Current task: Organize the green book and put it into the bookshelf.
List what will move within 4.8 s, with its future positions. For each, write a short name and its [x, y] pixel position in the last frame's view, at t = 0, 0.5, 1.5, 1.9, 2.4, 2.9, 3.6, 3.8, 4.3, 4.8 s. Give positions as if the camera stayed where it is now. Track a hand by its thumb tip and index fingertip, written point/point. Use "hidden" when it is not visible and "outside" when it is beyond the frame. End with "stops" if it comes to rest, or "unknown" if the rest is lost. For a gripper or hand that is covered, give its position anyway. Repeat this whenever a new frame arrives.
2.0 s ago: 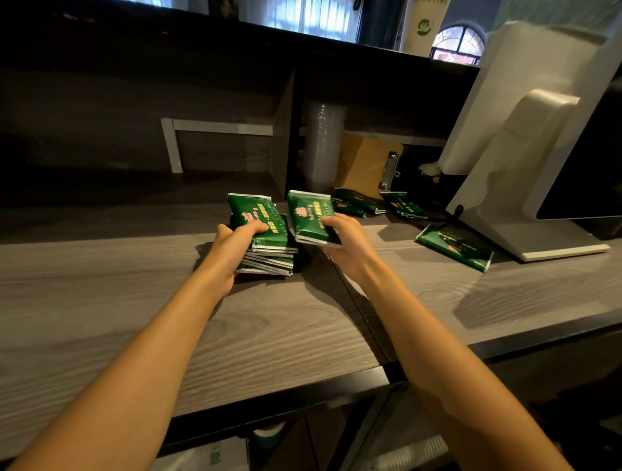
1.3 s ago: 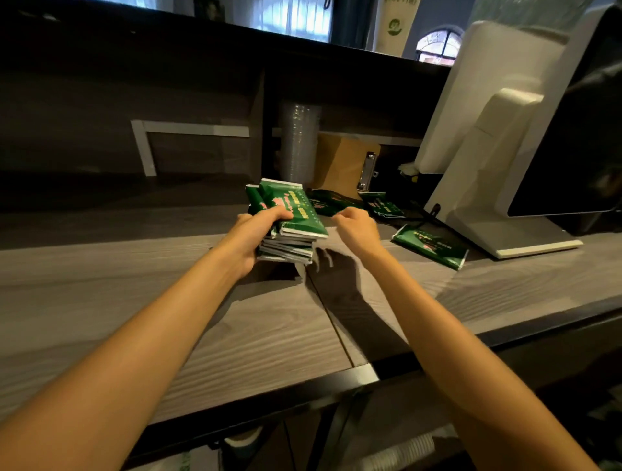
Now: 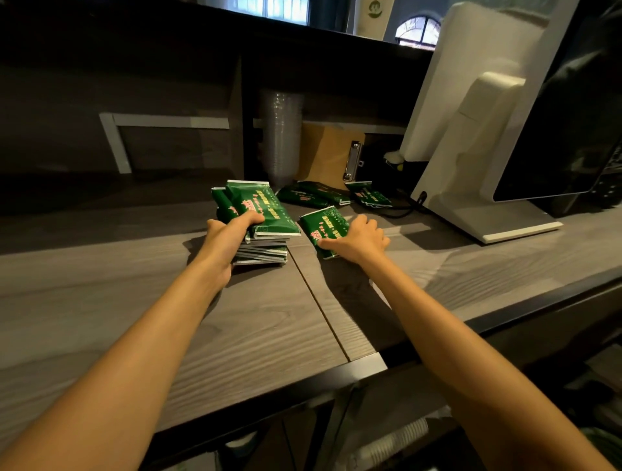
stack of green packets: [255, 233] [246, 232] [252, 217] [254, 209] [252, 209] [220, 226] [195, 230] [197, 223] [238, 217] [238, 225]
green packet: [324, 229] [317, 228] [261, 189] [264, 187] [260, 184] [223, 200] [197, 204] [198, 201] hidden hidden
green packet: [321, 192] [321, 192] [321, 192] [316, 189] [314, 192] [276, 227] [277, 219] [262, 194] [249, 227] [241, 237]
left hand: [263, 216]/[239, 218] [255, 215]/[227, 216] [266, 187]/[244, 204] [261, 187]/[244, 196] [258, 184]/[244, 197] [223, 200]/[209, 212] [199, 206]/[174, 214] [205, 206]/[180, 214] [212, 240]/[226, 195] [186, 185]/[202, 169]
right hand: [317, 238]/[358, 218] [323, 227]/[340, 218] [283, 198]/[278, 199] [320, 204]/[326, 187] [316, 207]/[322, 200] [289, 225]/[283, 229] [277, 216]/[290, 212] [265, 206]/[263, 202] [241, 247]/[248, 201] [246, 246]/[247, 197]

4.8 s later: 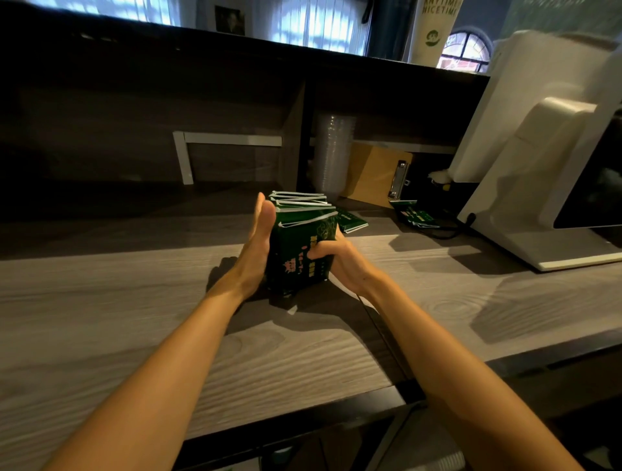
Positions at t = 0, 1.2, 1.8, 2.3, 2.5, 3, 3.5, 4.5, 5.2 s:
stack of green packets: [301, 241] [283, 219] [284, 221] [285, 221] [286, 224] [322, 218] [353, 217] [281, 242] [246, 250]
green packet: [304, 253] [283, 202] [285, 204] [287, 205] hidden hidden hidden hidden hidden
green packet: [351, 221] [333, 217] [328, 224] [338, 187] [302, 198] [328, 195] [361, 198] [287, 222] [262, 256]
green packet: [415, 215] [415, 215] [415, 215] [415, 215] [415, 215] [415, 215] [415, 214] [340, 261] [322, 256]
left hand: [278, 208]/[270, 187] [282, 203]/[286, 205] [286, 204]/[282, 212] [290, 197]/[275, 212] [290, 190]/[271, 213] [327, 198]/[322, 207] [359, 198]/[355, 207] [284, 226]/[283, 230] [261, 268]/[228, 231]
right hand: [307, 260]/[305, 214] [346, 211]/[345, 218] [323, 229]/[348, 219] [350, 197]/[350, 189] [314, 205]/[317, 199] [363, 204]/[354, 204] [399, 232]/[402, 231] [333, 264]/[355, 262] [328, 275]/[318, 246]

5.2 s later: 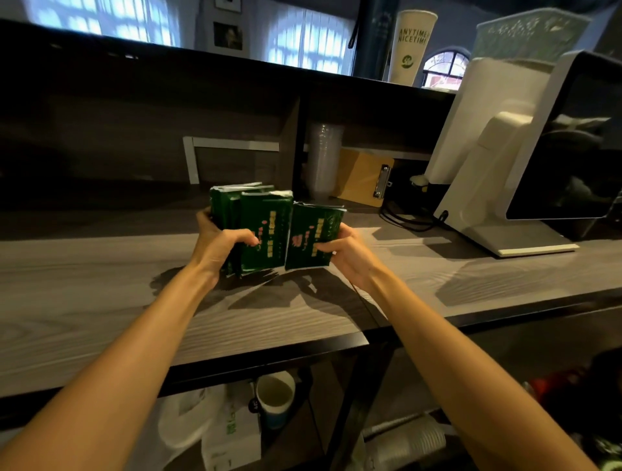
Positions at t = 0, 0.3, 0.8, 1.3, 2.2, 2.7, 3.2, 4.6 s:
stack of green packets: [251, 229] [271, 240] [269, 243] [270, 243] [154, 164] outside hidden hidden
green packet: [313, 235] [299, 251] [275, 257] [272, 257] [144, 141] hidden hidden hidden
left hand: [264, 241]/[235, 216] [274, 265]/[259, 216] [281, 227]/[243, 188] [278, 236]/[242, 189] [148, 151]/[165, 156] outside unknown
right hand: [318, 252]/[309, 228] [290, 275]/[289, 231] [281, 271]/[273, 222] [280, 270]/[272, 226] [169, 169]/[172, 173] outside unknown

